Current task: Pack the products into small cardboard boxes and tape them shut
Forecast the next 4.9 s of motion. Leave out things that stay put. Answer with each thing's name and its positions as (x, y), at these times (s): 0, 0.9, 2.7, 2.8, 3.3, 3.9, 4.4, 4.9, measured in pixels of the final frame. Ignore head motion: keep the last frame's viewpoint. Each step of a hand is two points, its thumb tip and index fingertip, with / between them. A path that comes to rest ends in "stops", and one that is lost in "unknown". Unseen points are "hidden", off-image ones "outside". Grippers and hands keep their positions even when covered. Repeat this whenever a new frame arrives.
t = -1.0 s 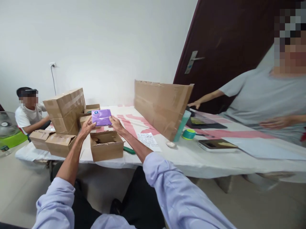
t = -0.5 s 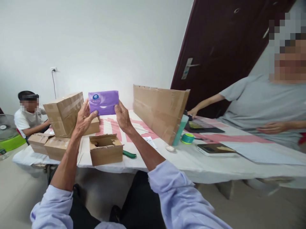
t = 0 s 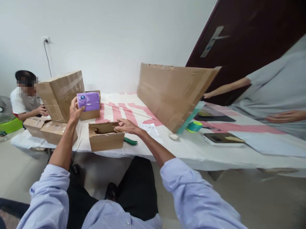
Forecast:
purple tissue pack: (88, 101) (91, 116) hidden hidden hidden hidden hidden hidden
small open cardboard box: (106, 137) (103, 129) (88, 119) (88, 119) (88, 118) (88, 118) (88, 119) (87, 116)
left hand: (87, 107)/(79, 97) (86, 122)/(85, 120) (92, 124)/(90, 128) (92, 124)/(90, 127) (93, 124)/(91, 128) (93, 124)/(90, 128) (93, 124)/(90, 128) (92, 122)/(89, 126)
right hand: (115, 127)/(115, 120) (115, 121)/(117, 123) (129, 143)/(127, 139) stops

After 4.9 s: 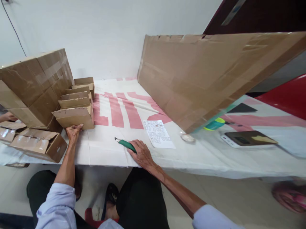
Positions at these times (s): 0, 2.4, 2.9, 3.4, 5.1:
small open cardboard box: (76, 117) (81, 121) (81, 123) (81, 123) (81, 103)
small open cardboard box: (76, 101) (76, 101) (76, 101) (76, 101) (84, 89)
round green container: hidden hidden (78, 95) (79, 94) (95, 85)
left hand: (82, 124)/(80, 130) (87, 130)/(84, 137) (87, 132)/(84, 139) (87, 131)/(84, 138) (92, 113)/(90, 112)

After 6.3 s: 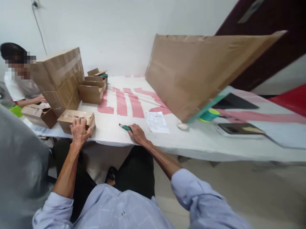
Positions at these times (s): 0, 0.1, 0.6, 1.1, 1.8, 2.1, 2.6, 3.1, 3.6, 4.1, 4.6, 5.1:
green utility knife: (127, 128) (129, 128) (135, 127) (135, 129) (130, 138) (127, 144) (118, 163) stops
small taped cardboard box: (76, 122) (81, 123) (90, 123) (96, 125) (102, 131) (104, 132) (106, 129) (104, 133) (105, 132) stops
small white sticker: hidden hidden hidden hidden hidden hidden (95, 133) (104, 131) (108, 131) hidden hidden hidden
left hand: (90, 128)/(87, 119) (88, 125)/(84, 117) (78, 122)/(73, 118) (87, 129)/(83, 119) (93, 140)/(88, 124) (96, 147)/(88, 128) (102, 144)/(91, 124) (109, 142)/(98, 122) (110, 141)/(99, 122) (111, 139)/(99, 122) stops
right hand: (129, 131)/(128, 129) (132, 131)/(130, 128) (136, 130)/(134, 127) (136, 130)/(134, 126) (115, 123)/(113, 119) (115, 126)/(113, 123) (123, 123)/(120, 121) (99, 130)/(98, 131) (104, 130)/(104, 131) (104, 130)/(105, 131) (103, 129)/(101, 127) (104, 129)/(101, 127)

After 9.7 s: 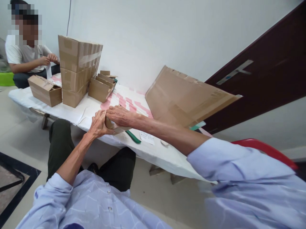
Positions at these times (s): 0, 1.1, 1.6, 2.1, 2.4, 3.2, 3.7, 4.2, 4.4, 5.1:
small taped cardboard box: (115, 125) (116, 125) (116, 125) (116, 125) (116, 125) (105, 117) (105, 114) stops
left hand: (114, 132)/(111, 113) (114, 132)/(111, 114) (114, 133)/(111, 113) (114, 133)/(111, 113) (114, 133)/(111, 112) (95, 123)/(91, 107) (99, 123)/(94, 111) stops
right hand: (111, 119)/(110, 120) (110, 119)/(111, 122) (110, 119)/(110, 122) (111, 120)/(111, 122) (111, 121)/(112, 123) (161, 115)/(161, 116) (158, 132)/(157, 133) (154, 133)/(151, 134) (154, 134)/(151, 134) (153, 133)/(149, 133)

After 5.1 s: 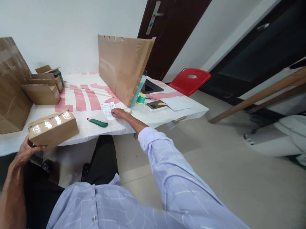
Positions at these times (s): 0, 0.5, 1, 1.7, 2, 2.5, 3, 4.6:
green utility knife: (98, 122) (98, 122) (98, 122) (94, 126) (90, 113) (54, 127) (52, 128) (88, 128)
small taped cardboard box: (54, 130) (53, 130) (56, 134) (59, 137) (59, 138) (58, 140) (58, 140) (60, 136)
left hand: (48, 146)/(40, 132) (49, 146)/(40, 132) (44, 151)/(37, 131) (46, 151)/(37, 136) (47, 153)/(39, 135) (48, 155)/(38, 136) (47, 154)/(38, 136) (47, 150)/(39, 131)
right hand: (114, 115)/(112, 116) (114, 115)/(112, 115) (114, 116)/(112, 117) (94, 128)/(96, 127) (87, 116)/(87, 117) (53, 129)/(55, 130) (49, 131)/(59, 127) (82, 118)/(80, 119)

